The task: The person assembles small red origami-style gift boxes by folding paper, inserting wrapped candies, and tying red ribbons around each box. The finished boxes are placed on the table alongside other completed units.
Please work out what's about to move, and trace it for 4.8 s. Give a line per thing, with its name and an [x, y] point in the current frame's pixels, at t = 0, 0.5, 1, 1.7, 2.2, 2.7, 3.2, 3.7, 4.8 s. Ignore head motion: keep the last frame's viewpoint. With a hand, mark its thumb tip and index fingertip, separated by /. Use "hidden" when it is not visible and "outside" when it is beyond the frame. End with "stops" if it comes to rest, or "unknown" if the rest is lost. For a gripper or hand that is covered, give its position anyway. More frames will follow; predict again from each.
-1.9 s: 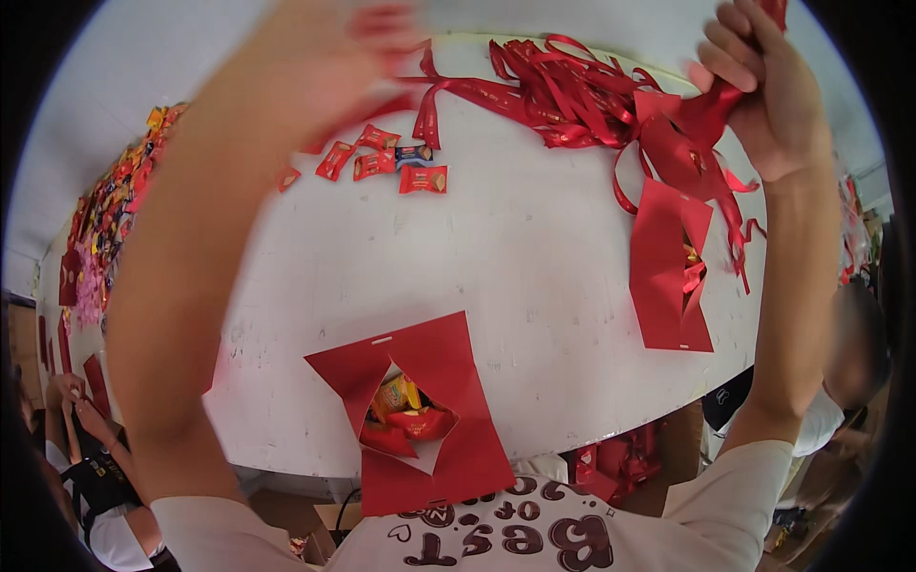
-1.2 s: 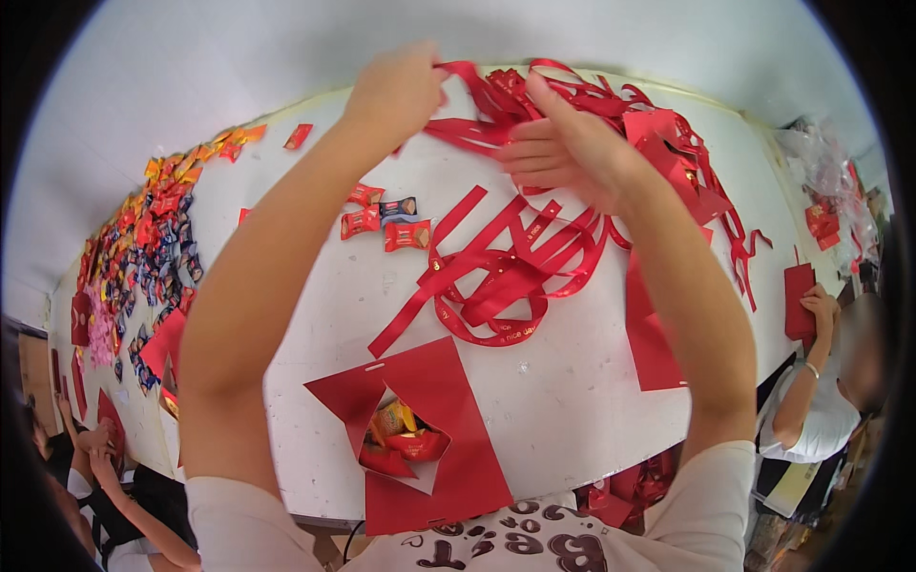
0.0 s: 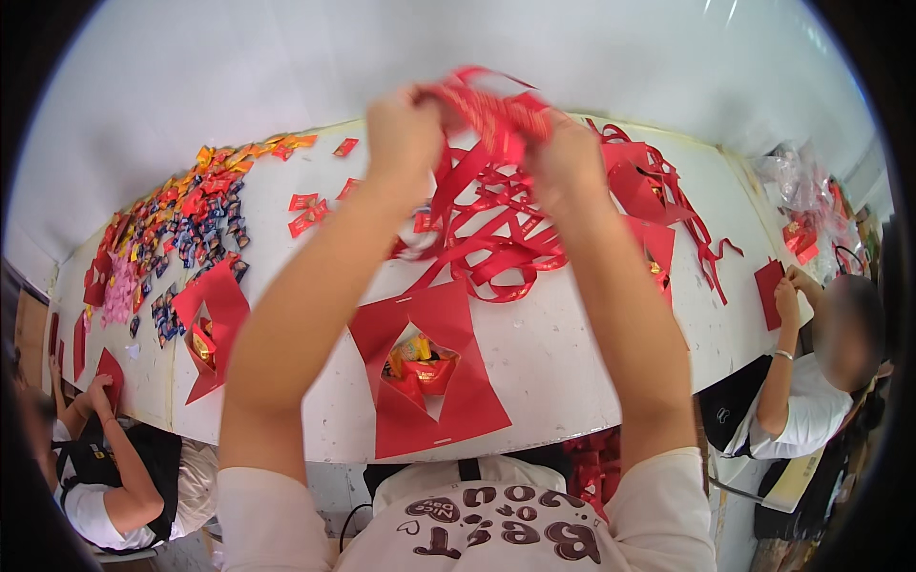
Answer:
red paper gift box with candies: [424, 369] [424, 369] [424, 369] [424, 369] [424, 369] [424, 369] [424, 369] [424, 369] [445, 370]
single red satin ribbon: hidden hidden [640, 137] [608, 117] [651, 161] [649, 201] [637, 274] [518, 403] [485, 449]
tangled bunch of red ribbons: [494, 136] [545, 180] [496, 202] [517, 208] [509, 232] [500, 255] stops
left hand: [422, 96]/[430, 89] [367, 26]/[372, 35] [286, 68]/[289, 75] outside/[573, 19] unknown
right hand: [529, 110]/[518, 107] [622, 68]/[611, 68] [730, 104]/[724, 102] [593, 52]/[583, 51] [601, 31]/[624, 50] unknown

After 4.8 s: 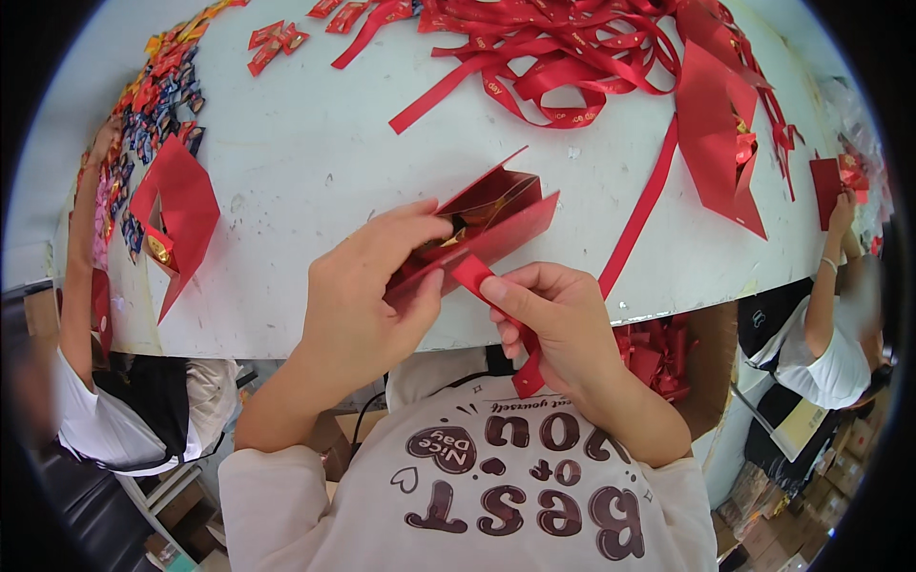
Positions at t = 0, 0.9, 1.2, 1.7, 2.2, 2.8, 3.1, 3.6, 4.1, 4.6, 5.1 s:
red paper gift box with candies: [472, 232] [481, 237] [465, 278] [452, 264] [453, 269] [451, 273] [448, 274] [448, 274] [528, 260] [652, 356] [645, 428]
single red satin ribbon: [532, 357] [505, 349] [447, 243] [438, 235] [443, 246] [442, 237] [442, 243] [443, 240] [528, 255] [654, 357] [745, 261]
left hand: [432, 268]/[441, 226] [445, 273]/[452, 254] [437, 245]/[442, 237] [420, 241]/[427, 223] [412, 255]/[425, 211] [412, 259]/[430, 214] [414, 255]/[432, 213] [402, 218]/[415, 224] [121, 133]/[156, 119] unknown
right hand: [490, 280]/[488, 291] [466, 277]/[459, 285] [480, 246]/[493, 233] [456, 230]/[469, 231] [459, 236]/[470, 236] [462, 228]/[476, 231] [457, 230]/[471, 234] [473, 226]/[494, 193] [630, 328]/[620, 272] [788, 325]/[802, 315] [776, 247]/[854, 234]

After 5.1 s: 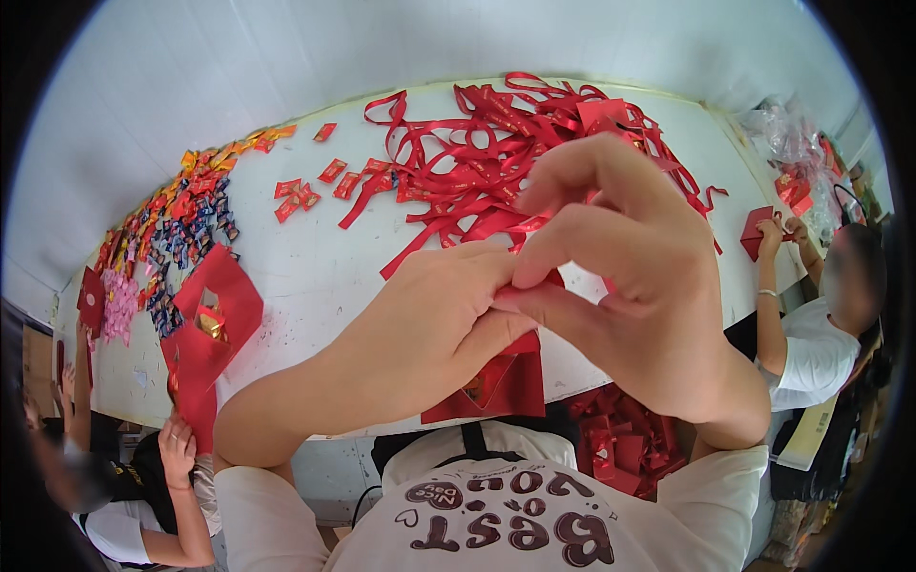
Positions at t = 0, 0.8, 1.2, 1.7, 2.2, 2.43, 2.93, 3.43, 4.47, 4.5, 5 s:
red paper gift box with candies: [494, 375] [519, 359] [503, 321] [504, 321] [505, 333] [499, 330] [479, 319] [488, 341] [508, 357] [511, 348] [499, 362]
single red satin ribbon: [515, 297] [541, 308] [508, 314] [507, 308] [515, 327] [505, 329] [471, 363] [502, 346] [513, 345] [514, 337] [533, 331]
left hand: [531, 317]/[520, 307] [485, 311]/[505, 292] [337, 241]/[344, 269] [477, 304]/[467, 285] [493, 322]/[483, 356] [468, 323]/[486, 367] [465, 381]/[480, 401] [495, 356]/[508, 339] [490, 330]/[498, 327] [492, 328]/[500, 324] [505, 340]/[515, 342]
right hand: [529, 287]/[535, 264] [557, 282]/[550, 281] [679, 298]/[668, 317] [548, 325]/[555, 299] [530, 289]/[552, 309] [531, 313]/[537, 306] [493, 355]/[480, 335] [505, 341]/[506, 314] [565, 357]/[552, 357] [565, 356]/[549, 355] [556, 293]/[557, 290]

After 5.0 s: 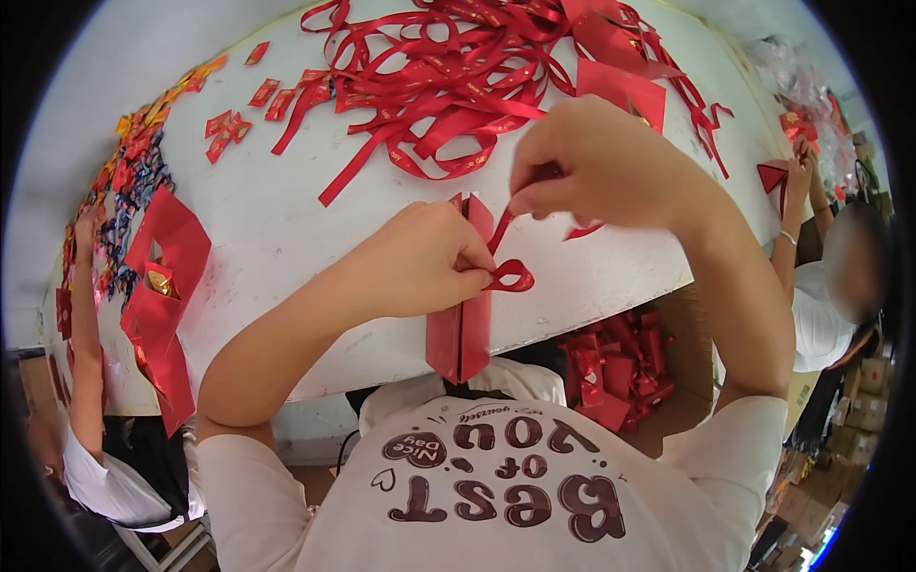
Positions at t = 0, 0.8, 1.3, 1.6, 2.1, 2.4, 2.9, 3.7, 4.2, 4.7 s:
red paper gift box with candies: [461, 307] [474, 270] [467, 272] [465, 270] [533, 305] hidden hidden hidden hidden hidden
red paper gift box with candies: [157, 365] [157, 365] [157, 365] [157, 365] [157, 365] [157, 365] [242, 424] [409, 275] [420, 276] [425, 277]
single red satin ribbon: [504, 266] [492, 265] [467, 268] [461, 265] [565, 288] hidden hidden hidden hidden hidden
left hand: [469, 276]/[482, 276] [469, 272]/[476, 260] [400, 251]/[385, 227] [377, 250]/[360, 207] [186, 383]/[135, 357] [211, 403]/[168, 379] [326, 460]/[317, 447] [417, 379]/[422, 298] [448, 350]/[415, 275] [419, 324]/[399, 211]
right hand: [532, 218]/[534, 213] [505, 271]/[508, 244] [533, 271]/[544, 283] [536, 269]/[540, 270] [611, 306]/[596, 270] [698, 387]/[703, 371] [372, 312]/[359, 283] [446, 216]/[434, 157] [456, 222]/[429, 161] [451, 279]/[438, 236]

